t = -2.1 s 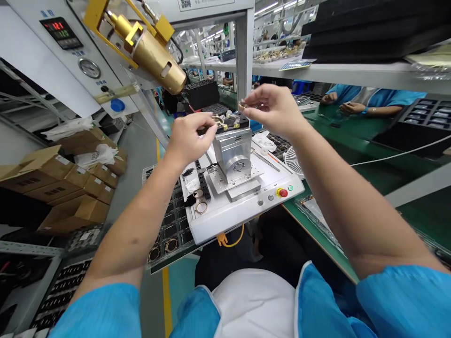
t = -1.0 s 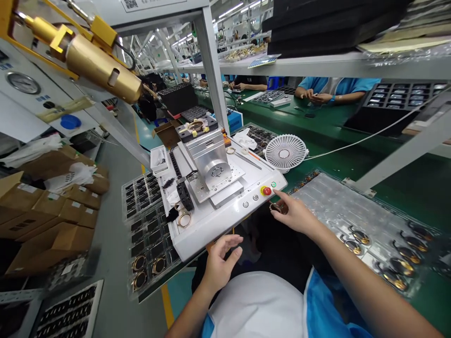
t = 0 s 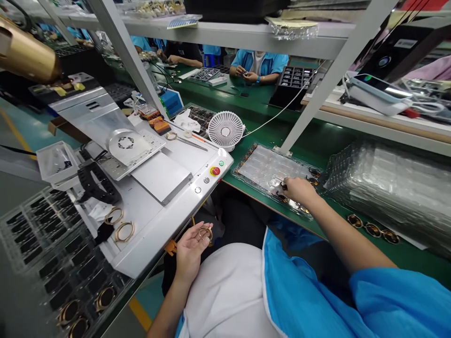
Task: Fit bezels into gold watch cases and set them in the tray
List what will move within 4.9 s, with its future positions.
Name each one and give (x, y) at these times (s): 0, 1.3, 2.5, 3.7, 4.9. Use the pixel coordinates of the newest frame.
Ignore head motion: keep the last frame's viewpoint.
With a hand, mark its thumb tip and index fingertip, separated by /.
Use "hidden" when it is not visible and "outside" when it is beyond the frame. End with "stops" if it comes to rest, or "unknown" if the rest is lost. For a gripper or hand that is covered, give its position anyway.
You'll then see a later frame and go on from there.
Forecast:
gold watch case: (206, 235) (215, 244) (191, 252) (198, 244) (195, 246)
round black watch face insert: (285, 184) (250, 196) (169, 229) (190, 231) (186, 250)
left hand: (206, 237)/(201, 224) (220, 252)/(214, 226) (199, 261)/(179, 227) (207, 255)/(194, 233) (206, 260)/(185, 242)
right hand: (289, 190)/(287, 186) (251, 194)/(251, 183) (189, 182)/(197, 178) (197, 227)/(208, 225) (189, 253)/(200, 233)

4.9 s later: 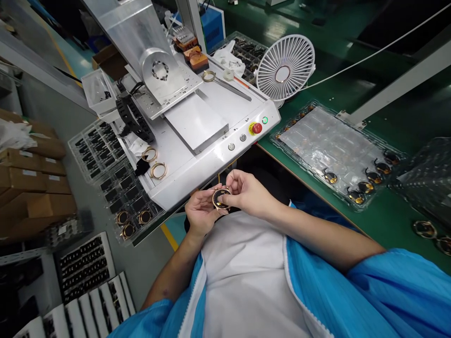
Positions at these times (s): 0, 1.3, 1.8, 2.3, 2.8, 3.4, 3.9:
gold watch case: (221, 199) (211, 190) (214, 189) (213, 189) (213, 189) (215, 188) (388, 198)
round black watch face insert: (221, 199) (211, 190) (214, 189) (213, 189) (213, 189) (215, 188) (388, 198)
left hand: (230, 214)/(212, 192) (222, 197)/(201, 174) (223, 197)/(204, 176) (223, 196)/(204, 176) (222, 194)/(205, 176) (227, 196)/(209, 176) (242, 192)/(234, 170)
right hand: (216, 203)/(228, 188) (216, 135)/(229, 142) (211, 189)/(225, 189) (207, 191)/(224, 191) (209, 194)/(224, 193) (215, 190)/(225, 187) (384, 193)/(379, 195)

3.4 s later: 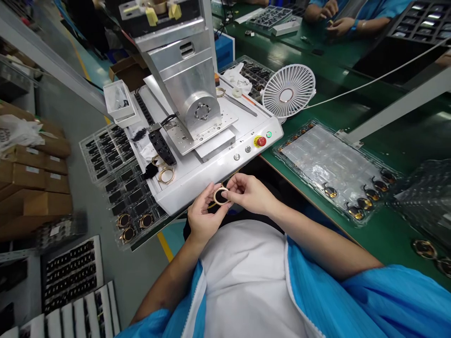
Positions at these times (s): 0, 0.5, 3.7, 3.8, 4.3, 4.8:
gold watch case: (221, 195) (387, 215) hidden hidden hidden hidden
gold watch case: hidden hidden (117, 228) (119, 230) (123, 229) (127, 206)
round black watch face insert: (221, 195) (387, 215) hidden hidden hidden hidden
left hand: (231, 204)/(215, 184) (246, 201)/(238, 179) (145, 228)/(146, 226) (135, 227)/(132, 223) (133, 221)/(132, 222) (132, 215)/(136, 213)
right hand: (220, 197)/(230, 195) (383, 210)/(378, 211) unknown

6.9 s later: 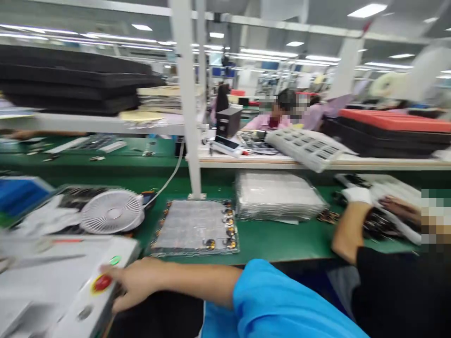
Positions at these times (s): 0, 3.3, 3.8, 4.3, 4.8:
round black watch face insert: (210, 244) outside outside outside outside
right hand: (103, 318)/(101, 268) outside (33, 333)/(45, 326) outside outside

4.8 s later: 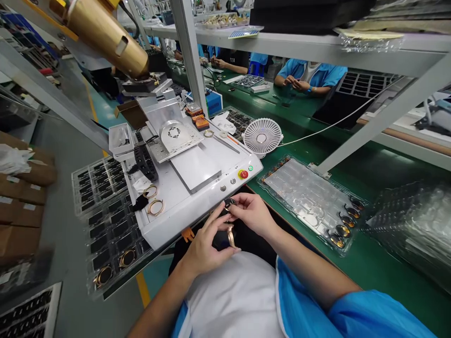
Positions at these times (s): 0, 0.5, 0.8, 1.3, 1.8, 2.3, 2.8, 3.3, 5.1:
gold watch case: (231, 237) (215, 226) (216, 227) (213, 230) (212, 233) (215, 238) (199, 225) (208, 226) hidden
round black watch face insert: (228, 203) (232, 211) (217, 227) (213, 230) (212, 233) (215, 238) (199, 224) (208, 226) hidden
left hand: (235, 249)/(231, 216) (219, 238)/(211, 210) (220, 240)/(211, 214) (217, 245)/(204, 220) (216, 247)/(203, 222) (219, 251)/(207, 228) (204, 232)/(197, 214) (217, 235)/(198, 208) (137, 256)/(136, 244)
right hand: (223, 209)/(225, 206) (227, 212)/(233, 211) (215, 230)/(227, 225) (211, 234)/(220, 220) (209, 235)/(216, 222) (204, 243)/(221, 237) (212, 175)/(222, 178) (207, 217)/(220, 214) (279, 224)/(281, 225)

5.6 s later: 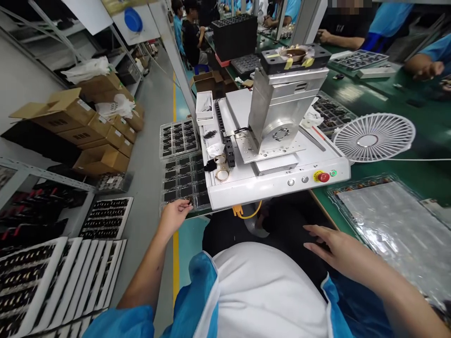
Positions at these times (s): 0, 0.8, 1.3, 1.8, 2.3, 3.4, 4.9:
gold watch case: (295, 53) (282, 55) (443, 46) (318, 193) (324, 197) (281, 221) (280, 228)
gold watch case: (186, 205) (209, 149) (297, 47) (295, 44) (295, 44) hidden hidden
round black watch face insert: hidden hidden hidden outside outside outside (395, 212)
left hand: (195, 206)/(191, 204) (208, 162)/(209, 161) (295, 59)/(294, 66) (289, 121)/(283, 95) (269, 222)/(267, 215) (285, 223)/(278, 211) (279, 237)/(282, 206)
right hand: (307, 240)/(300, 228) (282, 69)/(283, 49) (418, 72)/(434, 47) (309, 194)/(319, 171) (304, 204)/(314, 178) outside (296, 206)/(297, 209)

